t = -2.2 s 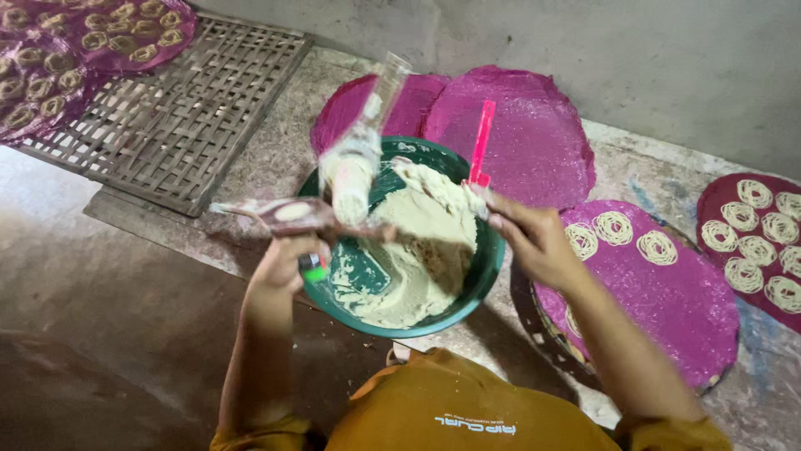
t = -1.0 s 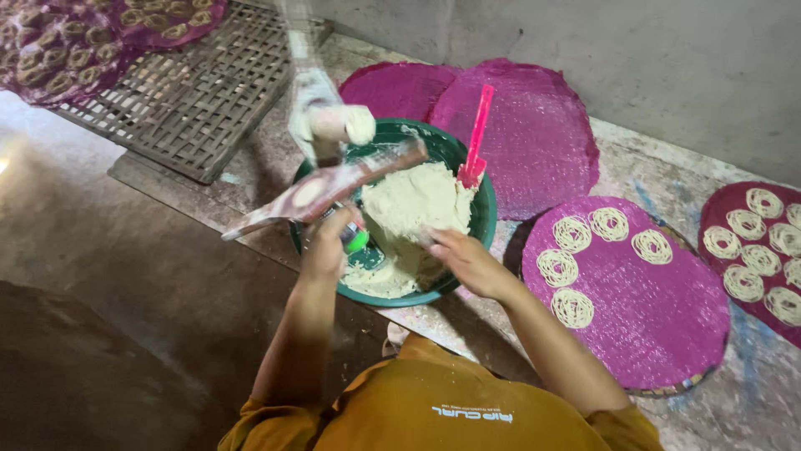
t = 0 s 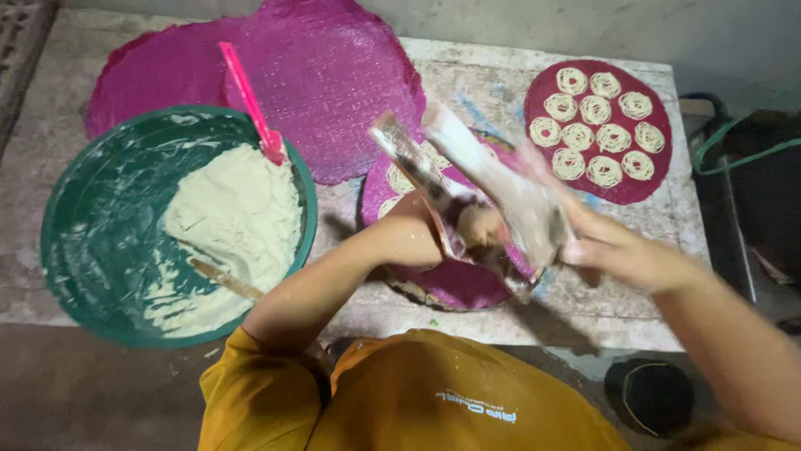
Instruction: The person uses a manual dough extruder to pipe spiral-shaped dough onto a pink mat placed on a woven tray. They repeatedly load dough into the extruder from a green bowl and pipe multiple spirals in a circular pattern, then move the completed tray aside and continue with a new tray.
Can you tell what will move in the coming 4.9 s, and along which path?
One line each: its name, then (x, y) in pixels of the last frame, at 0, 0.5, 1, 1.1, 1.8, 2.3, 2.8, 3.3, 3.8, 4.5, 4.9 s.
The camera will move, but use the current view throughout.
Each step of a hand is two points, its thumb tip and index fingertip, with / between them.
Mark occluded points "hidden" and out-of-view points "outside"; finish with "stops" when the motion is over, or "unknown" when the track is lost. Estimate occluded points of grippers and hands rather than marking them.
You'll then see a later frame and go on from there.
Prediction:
wooden dough extruder press: (494, 215) (505, 217) (475, 189) (485, 185) (480, 163) (495, 163) (522, 193) (527, 171) (536, 163) (570, 147) (518, 251)
left hand: (468, 251)/(485, 226) (407, 151)/(433, 124) (392, 130)/(405, 123) (402, 128)/(414, 124) (404, 98)/(421, 95) (422, 187)/(420, 166) (424, 117)/(480, 98) (453, 105)/(470, 111) (464, 91)/(481, 95) (481, 170)/(482, 142) (428, 157)/(464, 166)
right hand: (583, 261)/(532, 190) (569, 237)/(537, 259) (516, 208)/(510, 250) (528, 204)/(524, 248) (522, 187)/(519, 220) (524, 191)/(515, 208) (564, 215)/(535, 244) (562, 189)/(558, 233) (571, 185)/(573, 224) (594, 176)/(577, 203) (564, 263)/(545, 304)

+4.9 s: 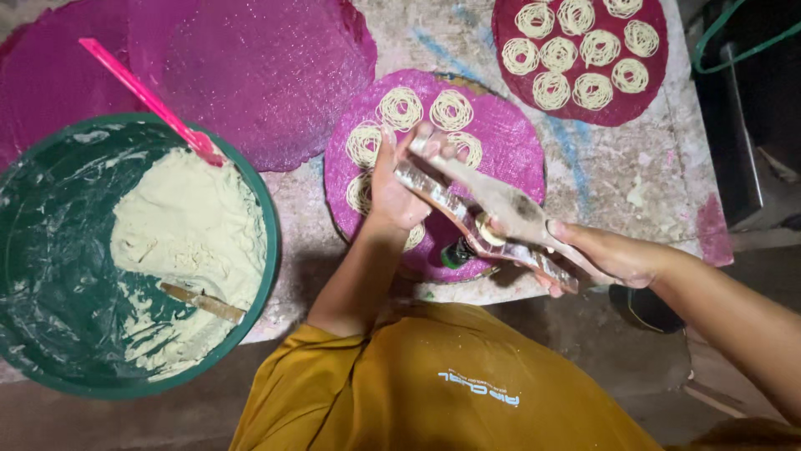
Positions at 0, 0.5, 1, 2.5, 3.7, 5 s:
wooden dough extruder press: (503, 219) (478, 228) (484, 216) (495, 180) (539, 133) (531, 216)
left hand: (384, 129)/(425, 133) (364, 154)/(391, 175) (368, 144)/(396, 167) (391, 107)/(415, 132) (457, 183)/(470, 135) (450, 140)/(455, 164)
right hand: (555, 222)/(539, 266) (527, 239)/(539, 274) (529, 232)/(538, 252) (533, 193)/(546, 222) (572, 160)/(573, 184) (572, 230)/(571, 237)

